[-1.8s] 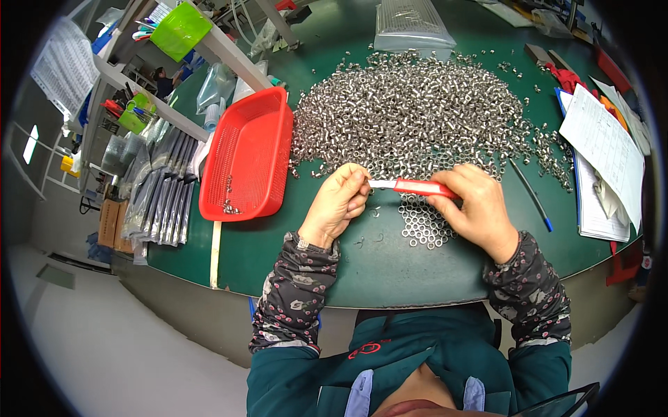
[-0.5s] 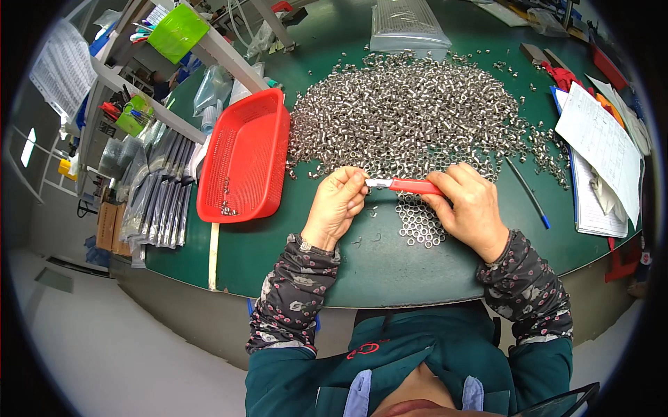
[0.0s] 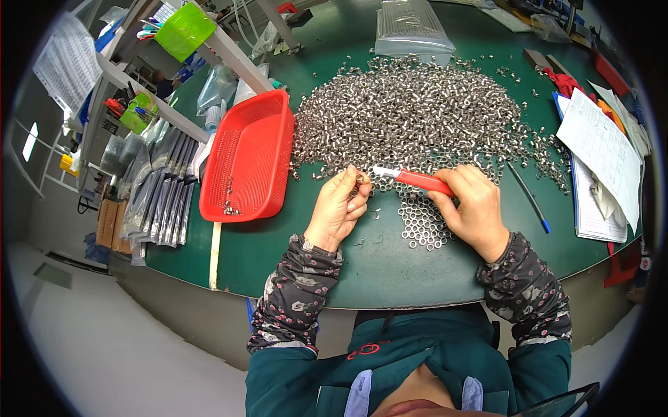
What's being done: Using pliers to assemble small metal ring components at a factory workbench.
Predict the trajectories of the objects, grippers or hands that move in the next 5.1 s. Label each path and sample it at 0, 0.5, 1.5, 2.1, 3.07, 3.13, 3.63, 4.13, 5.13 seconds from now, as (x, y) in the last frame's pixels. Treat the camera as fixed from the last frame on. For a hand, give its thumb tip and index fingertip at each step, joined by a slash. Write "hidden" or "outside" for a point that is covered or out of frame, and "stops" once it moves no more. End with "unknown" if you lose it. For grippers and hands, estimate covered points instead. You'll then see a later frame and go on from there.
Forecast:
left hand: (348, 166)/(362, 180) (347, 165)/(362, 183) (353, 169)/(367, 168) (353, 170)/(362, 179) (364, 184)/(368, 180) (356, 179)/(361, 176) (352, 175)/(358, 172) (350, 170)/(361, 172) (356, 172)/(364, 176)

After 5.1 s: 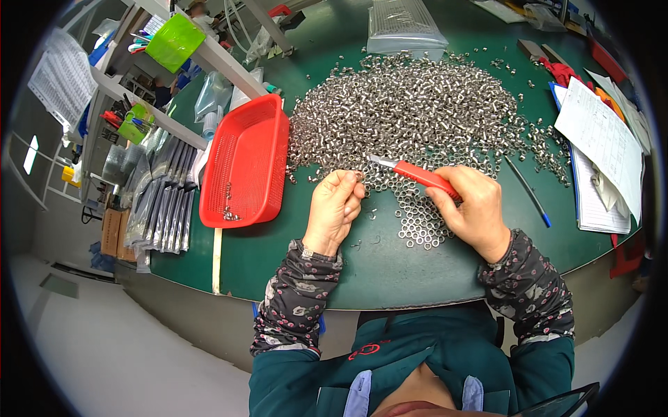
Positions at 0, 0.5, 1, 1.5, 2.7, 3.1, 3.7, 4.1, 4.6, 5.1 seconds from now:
red utility knife: (414, 174) (409, 185) (409, 186) (408, 187) (419, 173) (415, 163) (405, 188) stops
handful of small metal rings: (359, 175) (360, 174) (361, 175) (361, 178) (371, 182) (359, 178) stops
left hand: (350, 173)/(358, 178) (350, 173)/(357, 170) (356, 178)/(358, 168) (364, 182)/(362, 170) (364, 182)/(375, 174) (354, 182)/(365, 170) (348, 173)/(356, 166) (350, 174)/(356, 170) stops
right hand: (428, 193)/(436, 182) (423, 197)/(431, 190) (423, 197)/(430, 192) (423, 198)/(431, 196) (419, 191)/(429, 183) (417, 186)/(425, 175) (417, 200)/(424, 193) (415, 202)/(421, 196) (417, 200)/(423, 190) (420, 198)/(429, 188)

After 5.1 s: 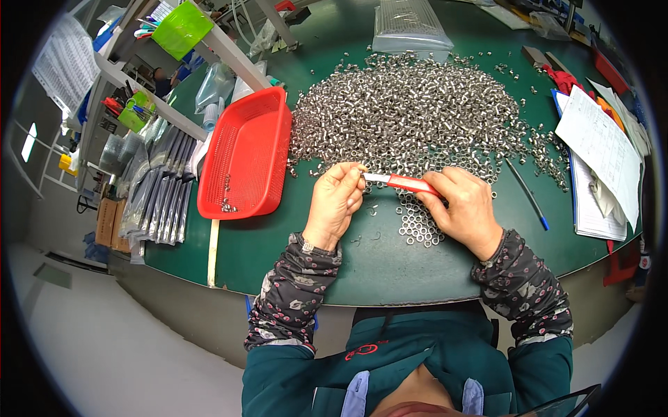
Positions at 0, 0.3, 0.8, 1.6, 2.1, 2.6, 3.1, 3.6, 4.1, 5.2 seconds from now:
handful of small metal rings: (363, 171) (364, 170) (363, 171) (363, 172) (361, 174) (361, 178) (361, 183) (363, 186) (365, 189) (373, 198)
left hand: (354, 169)/(363, 168) (354, 168)/(363, 169) (355, 168)/(364, 169) (355, 167)/(363, 173) (352, 164)/(361, 180) (351, 165)/(363, 180) (355, 165)/(360, 190) (359, 169)/(361, 192) (362, 176)/(359, 197) (375, 187)/(362, 208)

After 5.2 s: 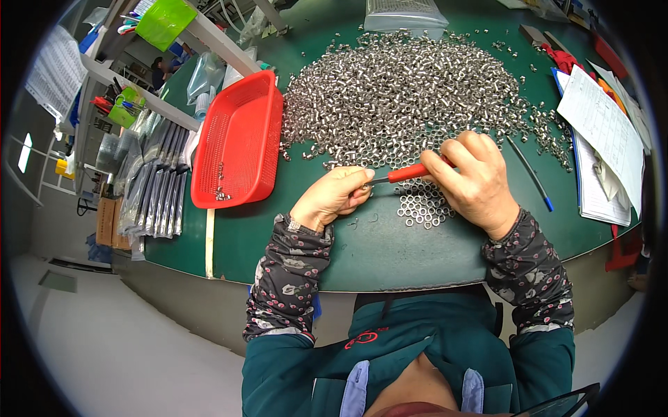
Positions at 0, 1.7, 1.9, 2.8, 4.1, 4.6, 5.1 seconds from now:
red utility knife: (410, 172) (415, 152) (412, 155) (410, 159) (409, 163) (408, 163) hidden
handful of small metal rings: (369, 181) (354, 152) stops
left hand: (371, 169)/(358, 192) (343, 148)/(359, 152) (341, 149)/(356, 149) stops

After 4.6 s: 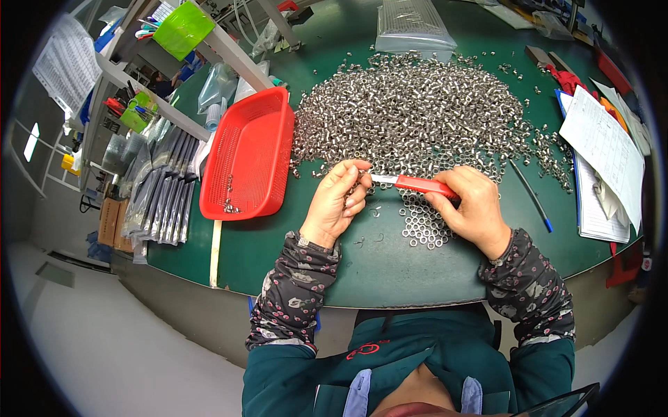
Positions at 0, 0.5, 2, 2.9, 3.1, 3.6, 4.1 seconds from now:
left hand: (351, 168)/(366, 166) (352, 168)/(365, 166) (353, 167)/(365, 180) (356, 167)/(366, 181) (354, 168)/(368, 181) (354, 170)/(369, 174) (359, 171)/(372, 181)

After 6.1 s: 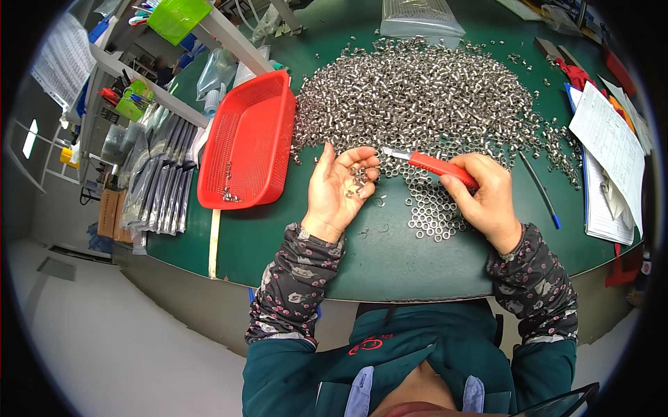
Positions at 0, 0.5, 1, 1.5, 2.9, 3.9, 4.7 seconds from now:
red utility knife: (430, 164) (428, 164) (428, 165) hidden (414, 180) stops
handful of small metal rings: (358, 179) (356, 178) (355, 181) (349, 169) (367, 167) stops
left hand: (323, 142)/(368, 150) (356, 173)/(361, 150) (353, 155)/(359, 153) (335, 147)/(355, 163) (356, 152)/(369, 161) (357, 154)/(370, 165) (358, 156)/(370, 166)

